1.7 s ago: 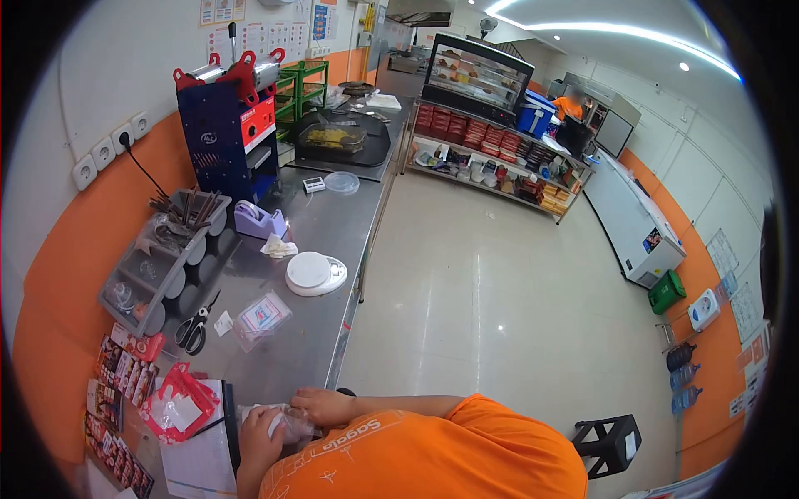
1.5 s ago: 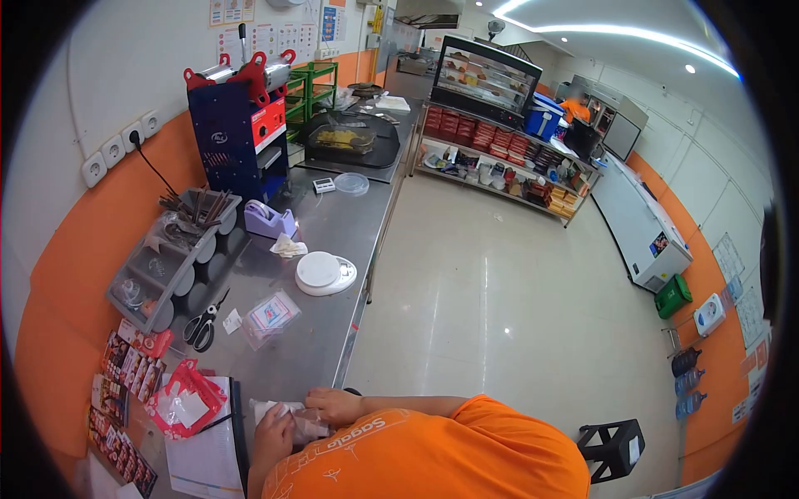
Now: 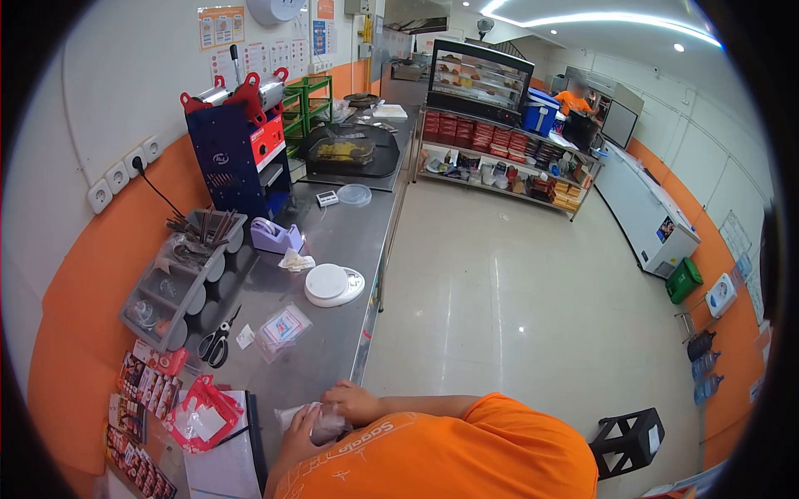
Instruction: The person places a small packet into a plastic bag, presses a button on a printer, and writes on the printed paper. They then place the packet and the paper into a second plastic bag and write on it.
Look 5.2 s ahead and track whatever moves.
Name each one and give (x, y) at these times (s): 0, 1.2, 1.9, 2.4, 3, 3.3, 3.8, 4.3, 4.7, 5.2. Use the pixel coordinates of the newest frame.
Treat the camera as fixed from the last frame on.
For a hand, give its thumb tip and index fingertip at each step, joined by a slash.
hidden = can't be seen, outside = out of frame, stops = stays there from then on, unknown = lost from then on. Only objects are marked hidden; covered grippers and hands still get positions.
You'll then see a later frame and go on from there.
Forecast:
clear plastic bag with white packet and label: (317, 423) (320, 429) (322, 425) (321, 427) (317, 424) (320, 426) (316, 421) (316, 418) (296, 411) (300, 390)
left hand: (338, 446)/(317, 409) (335, 442)/(309, 420) (333, 441)/(317, 432) (332, 440)/(314, 423) (332, 438)/(308, 420) (338, 440)/(312, 419) (330, 436)/(306, 416) (336, 435)/(310, 415) (310, 426)/(290, 409) (258, 441)/(229, 423)
right hand: (340, 417)/(327, 412) (337, 432)/(321, 426) (339, 426)/(328, 420) (338, 425)/(337, 421) (327, 419)/(321, 419) (330, 421)/(324, 421) (345, 423)/(326, 421) (326, 413)/(325, 409) (314, 420)/(303, 410) (310, 374)/(307, 358)

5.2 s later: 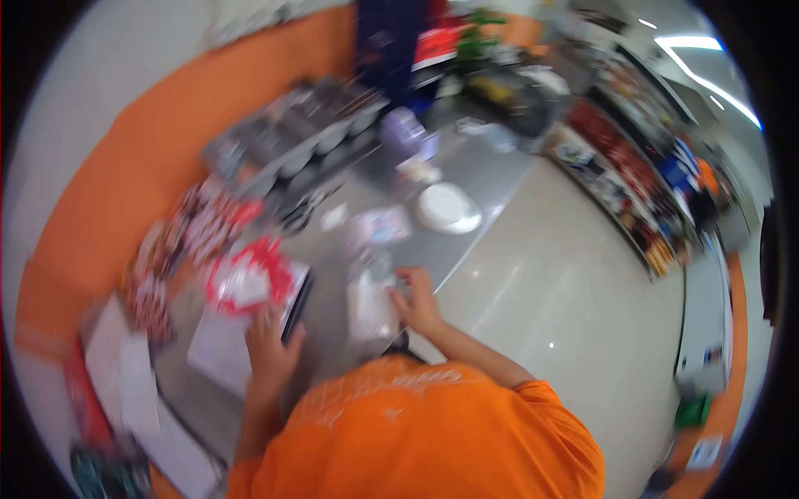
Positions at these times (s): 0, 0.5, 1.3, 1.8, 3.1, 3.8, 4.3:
clear plastic bag with white packet and label: (372, 299) (360, 292) (369, 286) (361, 298) (362, 293) (370, 295) (296, 153)
black pen: (276, 313) (274, 311) (430, 285) (401, 283) (399, 298) (423, 252) (469, 279)
left hand: (299, 331)/(279, 301) (263, 327)/(267, 313) (357, 297)/(354, 268) (377, 315)/(360, 282) (376, 316)/(361, 282) (346, 290)/(311, 271) (264, 144)/(267, 141)
right hand: (391, 288)/(398, 270) (394, 320)/(386, 309) (399, 286)/(398, 276) (372, 279)/(379, 290) (377, 290)/(385, 300) (415, 266)/(418, 276) (460, 293)/(462, 300)

